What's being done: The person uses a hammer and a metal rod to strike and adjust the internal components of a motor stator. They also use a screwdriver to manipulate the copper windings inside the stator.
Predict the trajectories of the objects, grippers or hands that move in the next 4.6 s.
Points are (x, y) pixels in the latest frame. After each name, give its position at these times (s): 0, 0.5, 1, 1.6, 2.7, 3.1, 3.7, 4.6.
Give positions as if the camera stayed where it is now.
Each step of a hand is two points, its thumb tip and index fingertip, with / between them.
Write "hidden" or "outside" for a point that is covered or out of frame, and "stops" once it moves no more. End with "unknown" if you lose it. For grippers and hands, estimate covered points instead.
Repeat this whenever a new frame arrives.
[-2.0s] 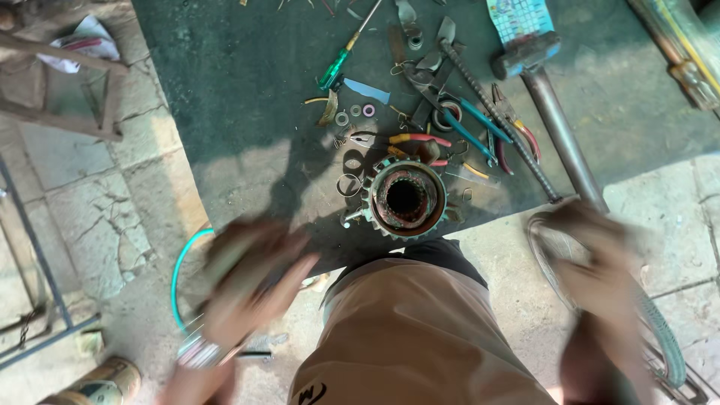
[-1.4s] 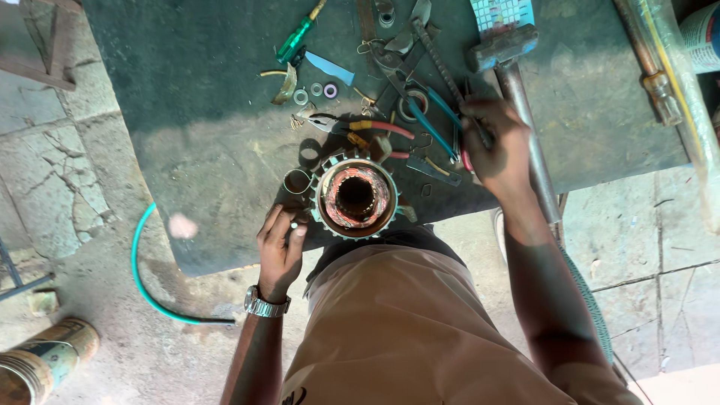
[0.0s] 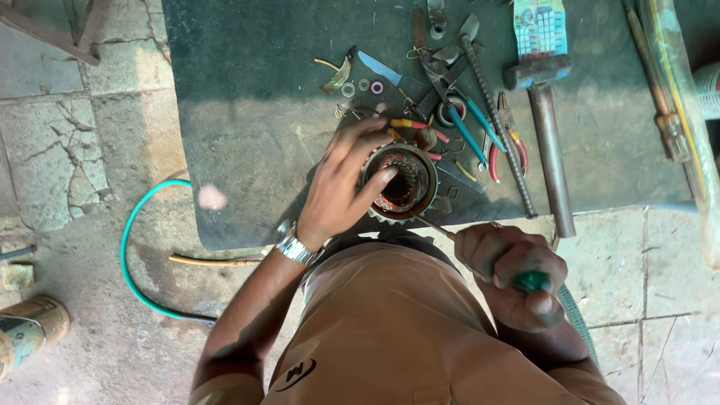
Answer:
teal finned motor stator: (398, 182) (397, 185) (396, 185) (397, 191) (393, 172) (394, 169) (380, 185) (413, 170)
green-handled screwdriver: (495, 259) (459, 248) (447, 268) (471, 285) (394, 270) (404, 238) (410, 195) (560, 247)
left hand: (392, 172)/(386, 137) (411, 140)/(416, 135) (413, 144)/(415, 136) (410, 146)/(417, 136) (404, 130)/(393, 131) (404, 132)/(391, 137) (397, 159)/(402, 144) (421, 191)/(420, 129)
right hand: (547, 303)/(504, 284) (500, 273)/(474, 270) (470, 323)/(458, 321) (513, 328)/(496, 337) (383, 290)/(372, 292) (394, 215)/(384, 215) (378, 170)/(369, 168) (624, 261)/(614, 248)

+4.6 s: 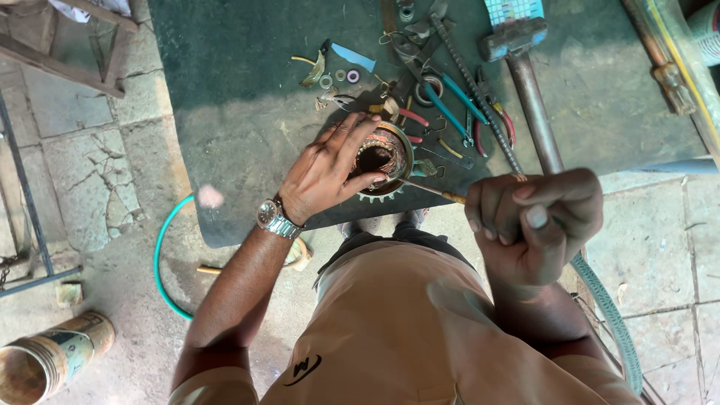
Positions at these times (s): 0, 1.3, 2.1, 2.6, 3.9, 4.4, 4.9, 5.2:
green-handled screwdriver: (478, 204) (422, 218) (410, 187) (399, 232) (401, 242) (395, 237) (376, 193) (384, 190)
left hand: (382, 178)/(372, 117) (385, 172)/(371, 121) (368, 142)/(354, 95) (397, 93)/(373, 112) (401, 92)/(373, 107) (395, 96)/(369, 114) (393, 92)/(370, 107) (397, 89)/(368, 107)
right hand: (540, 211)/(532, 199) (435, 271)/(427, 268) (435, 237)/(420, 223) (385, 291)/(406, 286) (382, 291)/(388, 289) (379, 298)/(412, 302) (378, 214)/(384, 229) (384, 231)/(395, 235)

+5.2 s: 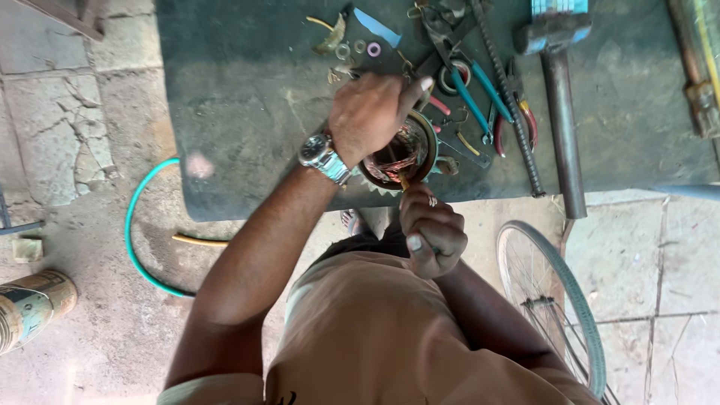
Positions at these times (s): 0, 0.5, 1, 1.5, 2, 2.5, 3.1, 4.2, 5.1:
teal finned motor stator: (397, 152) (395, 151) (409, 146) (405, 150) (409, 150) (397, 146) (403, 149) (416, 152) (397, 159)
green-handled screwdriver: (409, 194) (411, 197) (506, 244) (482, 214) (446, 209) (420, 166) (393, 124) hidden (434, 164)
left hand: (426, 91)/(390, 104) (426, 91)/(392, 103) (421, 173)/(419, 97) (405, 178)/(406, 103) (403, 202)/(393, 100) (422, 177)/(402, 97) (442, 182)/(384, 103) (408, 161)/(402, 105) (413, 212)/(395, 135)
right hand: (407, 235)/(413, 240) (416, 232)/(415, 234) (587, 287)/(539, 291) (546, 232)/(520, 230) (460, 215)/(451, 223) (424, 145)/(422, 176) (368, 49)/(374, 69) (601, 140)/(565, 146) (415, 161)/(434, 159)

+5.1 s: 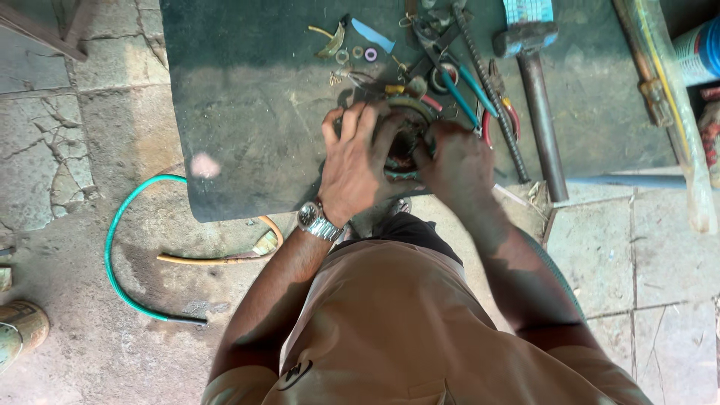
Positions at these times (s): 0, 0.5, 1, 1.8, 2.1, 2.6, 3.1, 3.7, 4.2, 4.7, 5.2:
teal finned motor stator: (401, 141) (411, 145) (411, 145) (376, 155) (328, 134) (326, 104) (280, 137) (243, 136) (232, 113) (275, 84) (284, 86)
green-handled screwdriver: (433, 146) (487, 146) (510, 164) (453, 158) (404, 112) hidden hidden (556, 78) (519, 93) (526, 104) (536, 118)
red and yellow handled pliers: (399, 91) (399, 91) (399, 91) (399, 91) (399, 91) (399, 91) (404, 143) (507, 69) (470, 106) (491, 59) (522, 75)
short thin metal pin: hidden (370, 168) (349, 185) (345, 162) (319, 155) (282, 140) (250, 127) (277, 86) (285, 51) (326, 66) (375, 85)
left hand: (418, 188)/(401, 116) (368, 170)/(343, 137) (356, 182)/(354, 189) (353, 163)/(343, 163) (323, 161)/(313, 157) (345, 115)/(341, 125) (262, 138)/(263, 139) (299, 91)/(285, 86) (331, 58)/(310, 51) (328, 145)/(300, 112) (310, 150)/(312, 136)
right hand: (416, 145)/(432, 142) (450, 158)/(462, 151) (460, 173)/(461, 148) (426, 157)/(417, 148) (375, 109)/(368, 95) (397, 147)/(383, 116) (421, 148)/(399, 136) (515, 89)/(507, 44) (488, 119)/(461, 93) (499, 71)/(483, 45) (501, 109)/(500, 83)

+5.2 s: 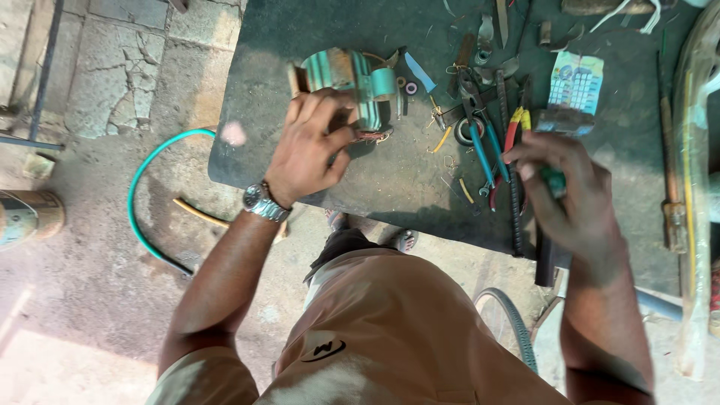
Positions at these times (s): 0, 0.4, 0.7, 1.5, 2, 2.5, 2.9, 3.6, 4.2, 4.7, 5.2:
teal finned motor stator: (338, 90) (350, 96) (355, 98) (359, 101) (339, 94) (354, 88) (342, 92) (368, 103) (357, 107) (357, 108) (364, 109)
green-handled screwdriver: (549, 178) (524, 154) (526, 113) stops
left hand: (342, 152)/(348, 140) (346, 164)/(353, 150) (347, 155)/(356, 147) (350, 169)/(367, 160) (331, 158)/(354, 160) (353, 164)/(359, 159) (358, 168)/(367, 162) (349, 202)/(361, 202) (369, 141)/(384, 122) (372, 137)/(386, 120) (375, 132)/(390, 119)
right hand: (529, 165)/(533, 139) (515, 153)/(520, 139) (473, 170)/(471, 145) (471, 199)/(493, 171) (357, 151)/(392, 122) (385, 134)/(408, 117) (383, 130)/(402, 126) (384, 145)/(407, 141) (373, 152)/(400, 144) (384, 148)/(395, 150) (397, 146)/(413, 134)

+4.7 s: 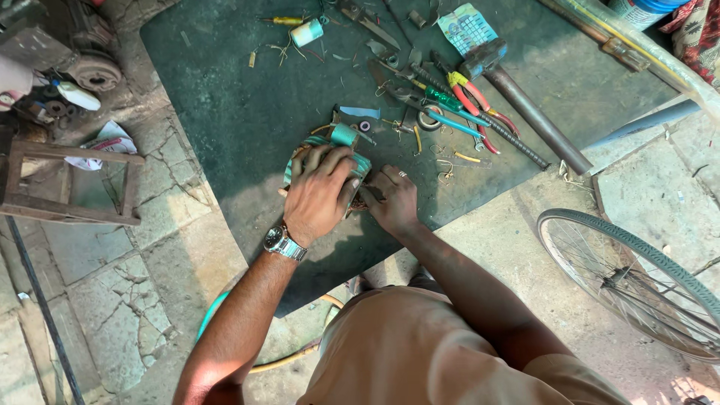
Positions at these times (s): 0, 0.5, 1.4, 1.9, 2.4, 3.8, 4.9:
teal finned motor stator: (326, 174) (331, 171) (332, 164) (330, 170) (324, 171) (287, 199) (272, 191)
long ribbed metal rod: (484, 118) (484, 118) (484, 118) (484, 118) (484, 118) (412, 81) (403, 219)
left hand: (352, 184)/(351, 165) (351, 180)/(353, 163) (344, 170)/(342, 156) (353, 176)/(350, 161) (353, 173)/(347, 161) (320, 210)/(269, 192) (309, 202)/(267, 183)
right hand: (362, 189)/(371, 183) (369, 180)/(373, 164) (389, 179)/(385, 172) (357, 186)/(369, 166) (365, 187)/(374, 180) (425, 131)/(425, 118) (447, 225)/(467, 221)

